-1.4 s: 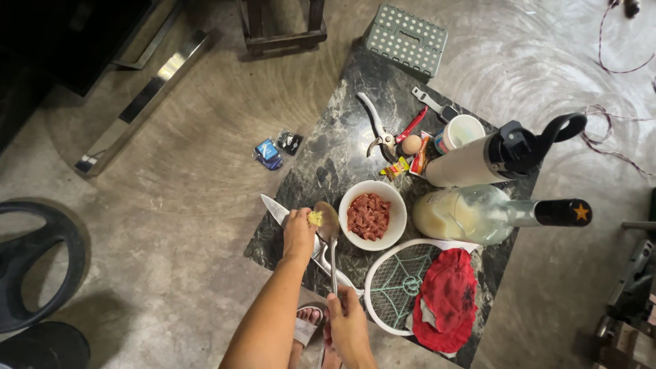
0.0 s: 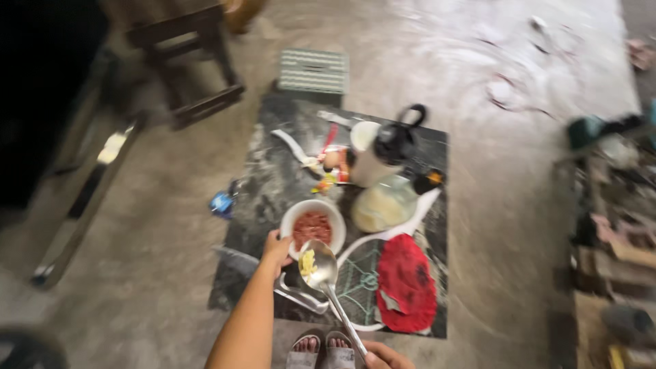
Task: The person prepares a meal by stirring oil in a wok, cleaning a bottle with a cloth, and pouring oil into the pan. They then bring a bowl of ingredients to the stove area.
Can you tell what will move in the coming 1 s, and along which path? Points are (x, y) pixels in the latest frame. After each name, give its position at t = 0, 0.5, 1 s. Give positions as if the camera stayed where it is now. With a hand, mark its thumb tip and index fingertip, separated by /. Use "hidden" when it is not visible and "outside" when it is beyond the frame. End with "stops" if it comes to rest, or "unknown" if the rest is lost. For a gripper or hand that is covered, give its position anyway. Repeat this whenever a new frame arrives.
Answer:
white bowl of raw meat: (313, 229) (318, 264) (526, 267)
large metal spoon: (327, 285) (448, 317) (617, 360)
chopped yellow garlic: (308, 262) (439, 286) (621, 318)
left hand: (291, 238)/(284, 232) (303, 255)/(299, 244) (522, 270)/(518, 247)

